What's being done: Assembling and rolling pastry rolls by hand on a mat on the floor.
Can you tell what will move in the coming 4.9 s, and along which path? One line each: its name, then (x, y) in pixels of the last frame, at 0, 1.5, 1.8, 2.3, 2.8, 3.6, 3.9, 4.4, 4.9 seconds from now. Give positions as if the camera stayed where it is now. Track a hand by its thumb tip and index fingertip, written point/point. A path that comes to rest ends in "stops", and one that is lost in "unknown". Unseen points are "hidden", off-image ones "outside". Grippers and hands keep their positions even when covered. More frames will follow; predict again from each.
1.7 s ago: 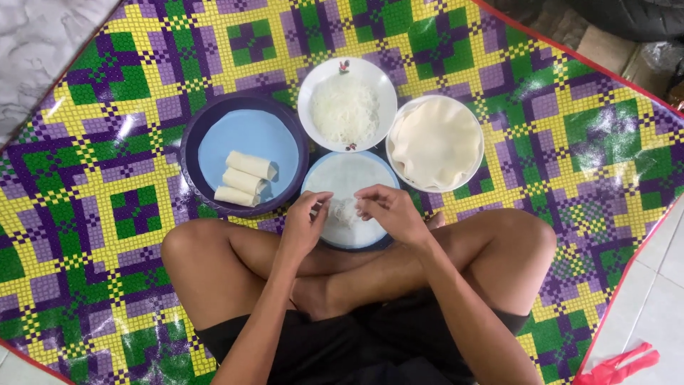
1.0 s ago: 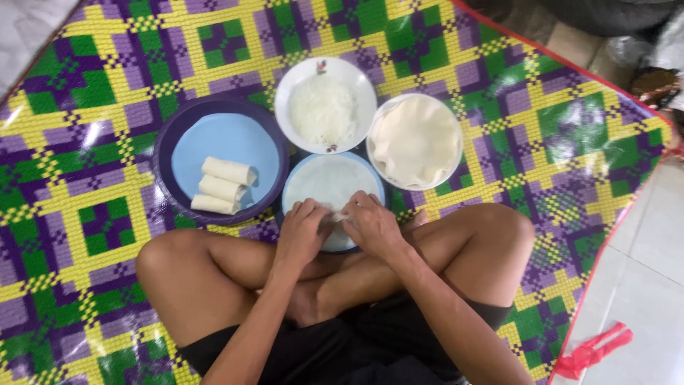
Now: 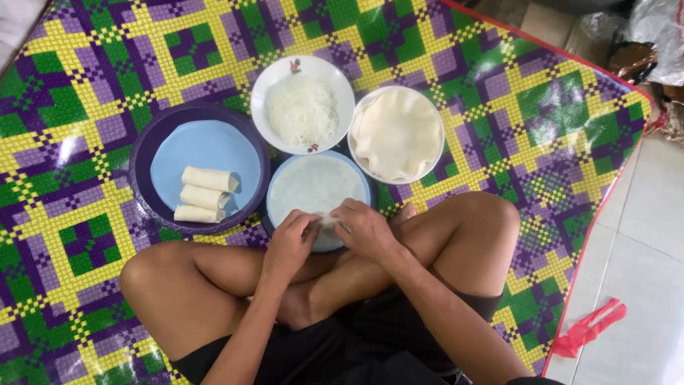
left hand: (321, 225)/(320, 220) (314, 231)/(310, 223) (310, 222)/(309, 224) (306, 193)/(305, 199) (291, 147)/(294, 146) (317, 143)/(297, 110) (318, 125)/(322, 118) (281, 138)/(287, 129) (324, 199)/(308, 154)
right hand: (334, 224)/(334, 219) (338, 223)/(330, 216) (345, 208)/(339, 208) (340, 163)/(338, 169) (330, 129)/(330, 136) (323, 112)/(318, 114) (336, 110)/(332, 112) (319, 140)/(315, 146) (321, 195)/(317, 193)

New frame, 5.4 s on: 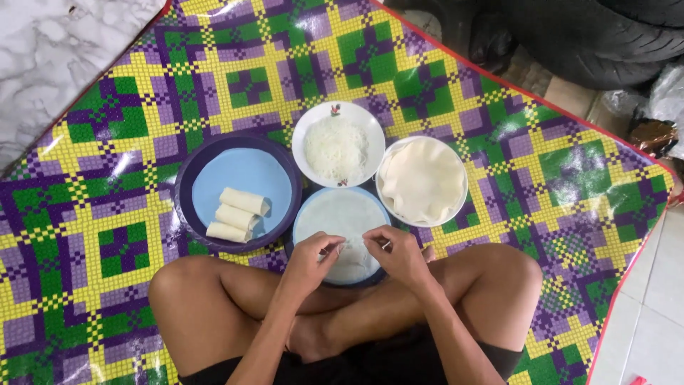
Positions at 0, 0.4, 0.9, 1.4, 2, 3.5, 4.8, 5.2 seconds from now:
left hand: (341, 247)/(347, 242) (335, 251)/(345, 248) (339, 258)/(339, 246) (346, 247)/(336, 251) (341, 249)/(340, 246) (341, 250)/(344, 244) (339, 181)/(342, 176) (331, 183)/(335, 173)
right hand: (369, 244)/(363, 240) (371, 250)/(358, 247) (362, 258)/(355, 245) (375, 241)/(377, 246) (358, 253)/(347, 231) (353, 250)/(353, 247) (361, 179)/(363, 175) (360, 161)/(355, 163)

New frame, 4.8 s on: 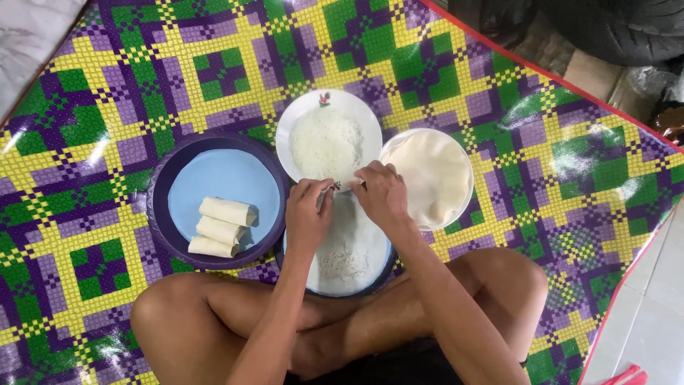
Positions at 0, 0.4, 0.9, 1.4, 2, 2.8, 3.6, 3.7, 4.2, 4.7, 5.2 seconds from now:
small clump of white shredded filling: (344, 263) (344, 263) (344, 263) (344, 263) (345, 268) (347, 277) (339, 270) (339, 272) (335, 270) (342, 268) (340, 259)
left hand: (330, 191)/(334, 185) (321, 195)/(325, 184) (310, 235)/(312, 217) (320, 252)/(330, 231) (348, 273)/(361, 274) (358, 276)/(366, 274) (341, 262)/(342, 248) (329, 264)/(331, 248) (320, 273)/(325, 264) (337, 279)/(333, 266) (337, 267)/(340, 256)
right hand: (355, 183)/(357, 178) (356, 173)/(350, 175) (350, 243)/(344, 238) (361, 279)/(355, 274) (352, 246)/(342, 248) (366, 298)/(358, 289) (352, 279)/(345, 265) (358, 278)/(351, 267) (345, 271)/(342, 262) (362, 274)/(338, 266) (355, 267)/(347, 260)

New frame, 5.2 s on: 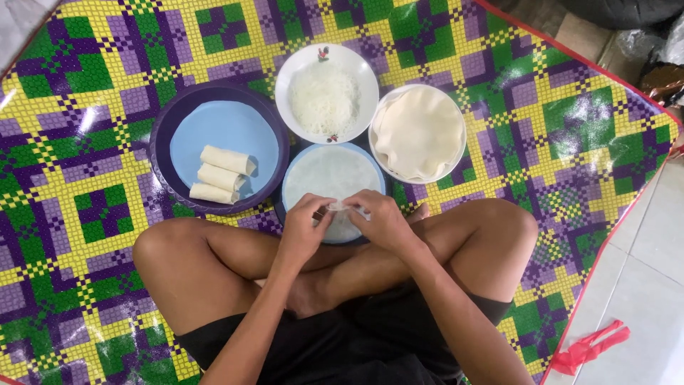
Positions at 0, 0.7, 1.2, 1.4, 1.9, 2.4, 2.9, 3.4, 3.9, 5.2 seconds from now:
left hand: (335, 210)/(338, 201) (332, 217)/(333, 208) (328, 221)/(323, 210) (330, 219)/(329, 211) (332, 219)/(329, 209) (335, 226)/(329, 206) (335, 225)/(327, 203) (333, 222)/(323, 200) (332, 216)/(336, 207) (333, 215)/(335, 209)

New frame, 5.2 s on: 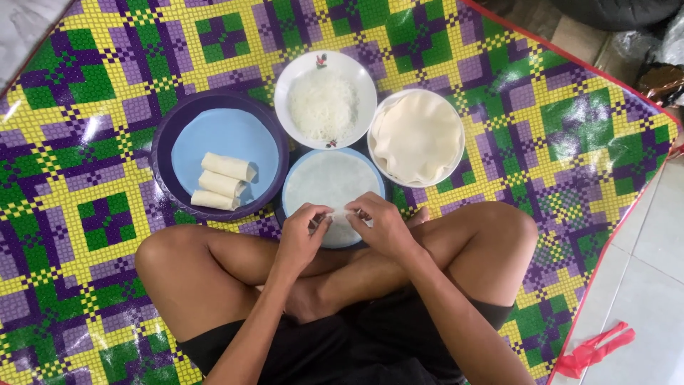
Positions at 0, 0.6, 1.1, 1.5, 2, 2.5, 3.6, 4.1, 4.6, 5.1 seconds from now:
left hand: (332, 217)/(334, 211) (331, 225)/(331, 206) (331, 220)/(331, 212) (327, 229)/(326, 206) (328, 221)/(330, 211) (328, 223)/(326, 197) (332, 224)/(332, 207) (331, 219)/(331, 210) (328, 212)/(330, 213) (330, 213)/(333, 207)
right hand: (351, 214)/(346, 210) (350, 215)/(344, 207) (353, 217)/(343, 205) (350, 220)/(341, 207) (349, 216)/(339, 208) (355, 212)/(347, 194) (362, 214)/(350, 201) (350, 216)/(341, 207) (355, 207)/(348, 213) (349, 213)/(346, 211)

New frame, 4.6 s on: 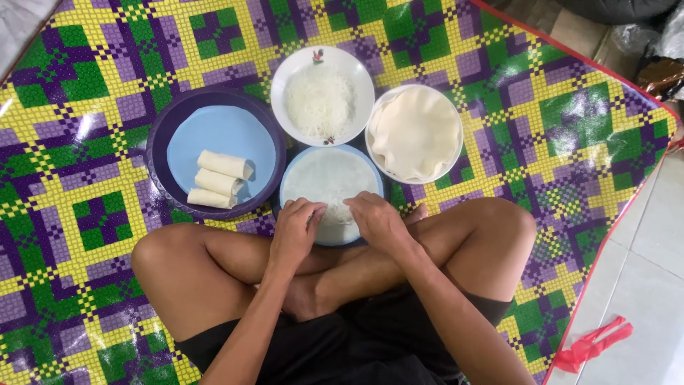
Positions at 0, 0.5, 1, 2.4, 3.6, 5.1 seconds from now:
left hand: (326, 209)/(328, 209) (328, 210)/(331, 203) (326, 211)/(332, 205) (318, 144)/(318, 136) (337, 193)/(339, 185) (336, 215)/(334, 207)
right hand: (353, 203)/(347, 210) (348, 209)/(345, 207) (349, 207)/(347, 205) (341, 136)/(338, 123) (358, 184)/(352, 179) (348, 212)/(340, 208)

